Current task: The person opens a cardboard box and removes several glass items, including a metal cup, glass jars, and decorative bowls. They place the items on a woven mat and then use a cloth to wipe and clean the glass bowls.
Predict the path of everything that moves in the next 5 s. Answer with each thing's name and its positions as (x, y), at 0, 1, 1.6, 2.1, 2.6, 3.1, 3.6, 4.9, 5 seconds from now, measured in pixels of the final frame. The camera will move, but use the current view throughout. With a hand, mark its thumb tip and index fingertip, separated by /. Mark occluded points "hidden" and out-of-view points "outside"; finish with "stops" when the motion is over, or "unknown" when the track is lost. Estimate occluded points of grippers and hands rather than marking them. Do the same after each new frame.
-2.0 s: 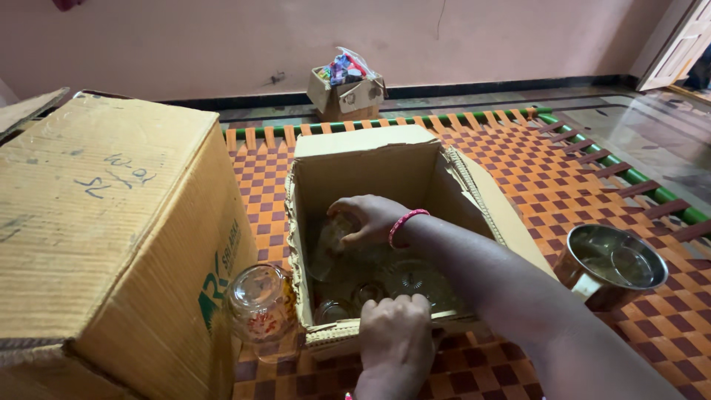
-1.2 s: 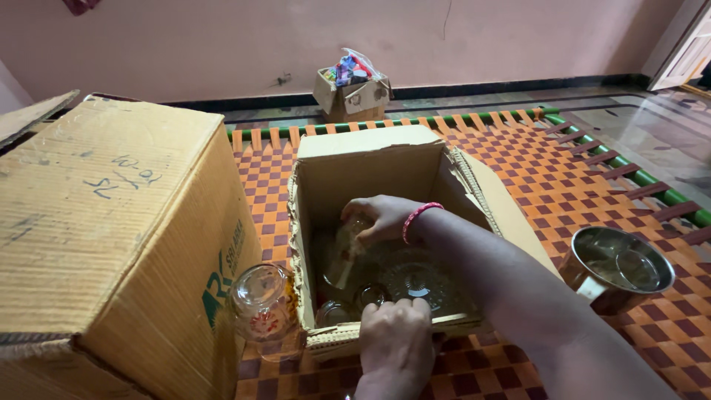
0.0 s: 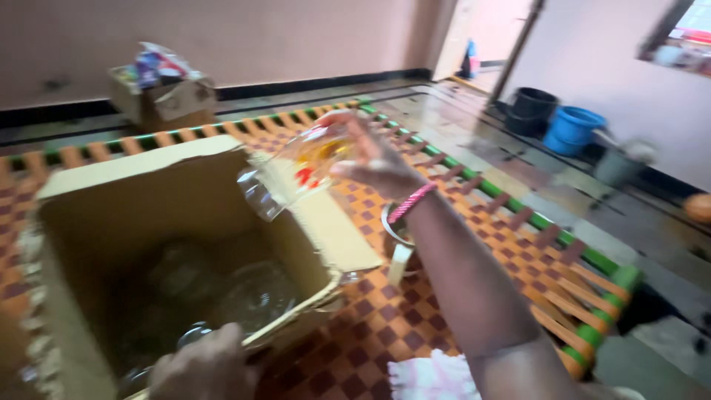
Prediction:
open cardboard box: (178, 272) (241, 254) (230, 256) (235, 259) (246, 257) (247, 257) (243, 255) (252, 267) (252, 267)
floral glass tumbler: (298, 172) (501, 225) (492, 229) stops
round cut-glass bowl: (183, 270) (183, 270) (183, 270) (183, 270) (183, 270) (183, 270) (183, 270) (227, 248) (225, 246)
left hand: (285, 342)/(280, 335) (280, 335)/(275, 328) (288, 348)/(268, 343) (272, 360)/(271, 359) (279, 371)/(279, 363) (280, 369)/(279, 361) (296, 371)/(276, 354) (212, 219)/(208, 220) (208, 216)/(205, 222)
right hand: (338, 171)/(326, 124) (504, 234)/(510, 203) (243, 250)/(227, 218) (264, 263)/(270, 248) (257, 259)/(264, 254) (255, 248)/(261, 252) (233, 243)/(241, 249) (222, 226)/(236, 234) (216, 223)/(238, 231)

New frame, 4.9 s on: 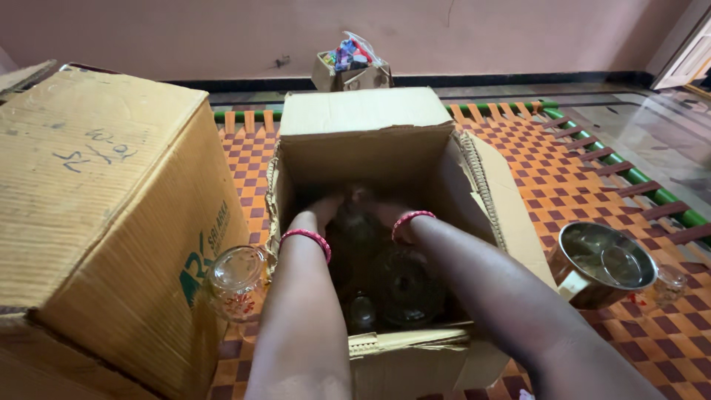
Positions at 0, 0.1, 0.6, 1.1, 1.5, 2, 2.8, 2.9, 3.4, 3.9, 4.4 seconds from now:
round cut-glass bowl: (355, 220) (356, 218) (368, 180) (614, 157) outside (660, 351) (624, 338) stops
small starburst glass bowl: hidden hidden hidden hidden hidden hidden (332, 255) (334, 252) (340, 238) (346, 226) outside
left hand: (347, 191)/(342, 191) (347, 187)/(340, 192) (366, 156)/(360, 169) (626, 169)/(605, 143) outside (682, 369)/(647, 360) (375, 295)/(353, 305) (350, 278)/(341, 281) (349, 270)/(343, 259) (358, 212)/(350, 190) (203, 351)/(209, 340)
right hand: (358, 199)/(364, 209) (356, 195)/(367, 207) (372, 173)/(376, 172) (695, 185)/(664, 117) outside (688, 329)/(666, 342) (433, 326)/(413, 292) (437, 336)/(415, 305) (443, 365)/(412, 340) (447, 368)/(414, 338) (427, 328)/(402, 297)

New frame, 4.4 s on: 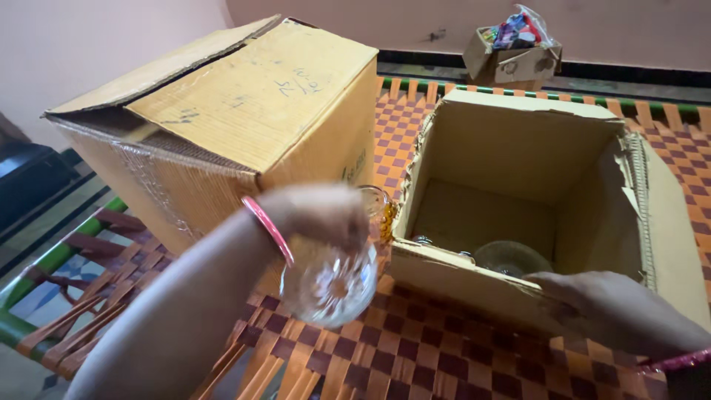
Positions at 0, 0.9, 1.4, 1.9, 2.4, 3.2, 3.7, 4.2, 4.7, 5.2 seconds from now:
open cardboard box: (522, 211) (528, 218) (532, 216) (529, 218) (527, 207) (537, 205) (541, 232) (537, 220) stops
small starburst glass bowl: (329, 283) (367, 295) stops
floral glass tumbler: (537, 241) (537, 241) (537, 241) (537, 241) (522, 240) (505, 238) (596, 166) outside outside outside
floral glass tumbler: (434, 270) (434, 270) hidden hidden hidden hidden (499, 205) outside outside outside
left hand: (352, 251)/(356, 247) (423, 220)/(410, 217) (468, 315)/(448, 283) (435, 279)/(491, 280) (440, 280)/(484, 291) (443, 257)/(496, 249) (515, 184)/(529, 119) outside outside outside
right hand: (550, 317)/(529, 280) (555, 366)/(530, 335) (557, 363)/(530, 332) (559, 365)/(530, 334) (557, 342)/(533, 317) (552, 328)/(532, 304) (574, 300)/(561, 273) outside outside outside

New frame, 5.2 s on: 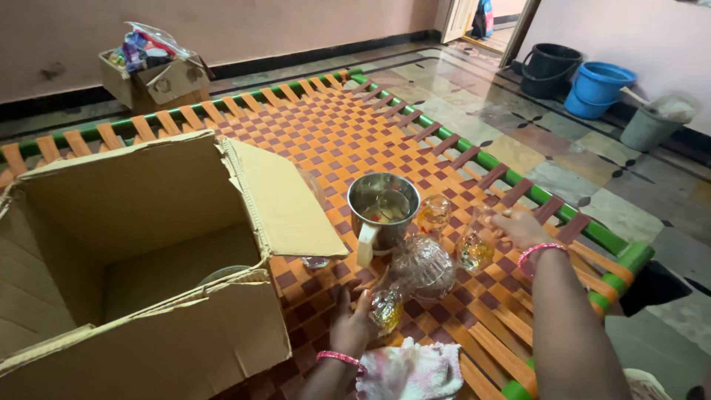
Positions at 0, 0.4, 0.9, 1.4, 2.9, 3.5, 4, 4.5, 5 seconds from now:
open cardboard box: (133, 267) (133, 267) (133, 267) (133, 267) (177, 279) (159, 278) (146, 282) (158, 283) (138, 290)
floral glass tumbler: (477, 244) (463, 255) (453, 267) stops
floral glass tumbler: (387, 306) (370, 300) (367, 285) hidden hidden hidden hidden hidden hidden
cut-glass plate: (226, 276) (226, 276) (226, 276) hidden (112, 252) outside hidden hidden hidden
left hand: (372, 302)/(361, 286) (347, 292)/(333, 289) (355, 289)/(338, 276) (192, 340)/(201, 313) (86, 261)/(93, 255) outside (183, 316)/(187, 316) (264, 320)/(264, 316) (210, 312)/(211, 301)
right hand: (491, 217)/(488, 224) (468, 225)/(468, 224) (471, 212)/(478, 207) (201, 300)/(155, 261) outside outside/(233, 398) outside outside outside

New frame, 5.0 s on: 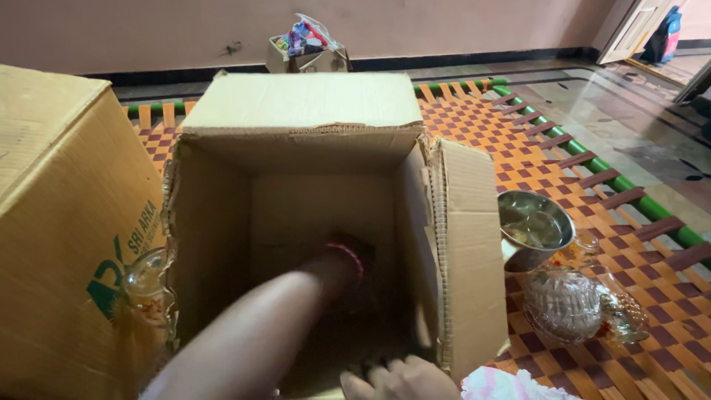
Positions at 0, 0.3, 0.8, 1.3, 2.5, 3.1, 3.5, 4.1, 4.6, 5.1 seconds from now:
open cardboard box: (311, 239) (314, 239) (341, 191) (480, 79) (519, 118) stops
cut-glass plate: hidden (325, 285) (281, 163) (274, 225) (343, 310) (335, 320) (340, 330) (346, 327) (354, 313) (385, 297)
clear plastic spoon: hidden hidden (387, 41) (263, 134) (335, 224) (363, 238) (381, 248) stops
left hand: (352, 276)/(352, 267) (331, 270)/(331, 253) (234, 138)/(216, 79) (223, 223)/(187, 183) (318, 308)/(309, 290) (312, 319)/(300, 299) (314, 326)/(304, 305) (321, 324)/(311, 307) (319, 305)/(314, 304) (336, 272)/(335, 273)
right hand: (366, 395)/(363, 375) (364, 398)/(359, 378) (401, 293)/(391, 283) (497, 118)/(497, 101) (449, 160)/(443, 139) (360, 332)/(379, 290) (367, 335)/(382, 294) (375, 328)/(382, 294) (382, 309)/(388, 285) (418, 284)/(418, 260)

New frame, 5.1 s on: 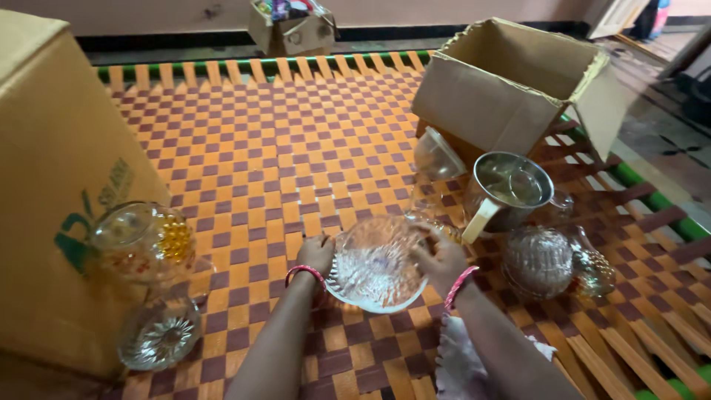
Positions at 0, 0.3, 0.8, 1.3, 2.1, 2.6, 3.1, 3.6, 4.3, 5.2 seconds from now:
cut-glass plate: (380, 263) (415, 229) (334, 244) (307, 239) (319, 227) (317, 227) (322, 229) (325, 234) (328, 233) (382, 159)
cut-glass plate: (353, 274) (368, 255) (368, 255) (368, 255) (368, 255) (368, 255) (368, 255) (368, 255) (368, 255) (353, 246)
white and pink cloth: (472, 361) (472, 361) (472, 361) (466, 278) (325, 263) (319, 234) (307, 249) (318, 228) (311, 239) (395, 198)
left hand: (331, 240)/(330, 242) (336, 237)/(330, 226) (296, 243)/(315, 231) (264, 242)/(291, 222) (279, 230)/(309, 216) (274, 233)/(303, 218) (275, 238)/(303, 229) (282, 232)/(308, 218) (284, 235)/(312, 223) (356, 289)/(355, 263)
right hand: (414, 251)/(414, 227) (449, 229)/(455, 209) (458, 297)/(456, 266) (472, 267)/(475, 251) (346, 216)/(343, 201) (310, 263)/(303, 225) (313, 274)/(295, 258) (313, 251)/(303, 221) (306, 264)/(298, 231) (404, 190)/(412, 176)

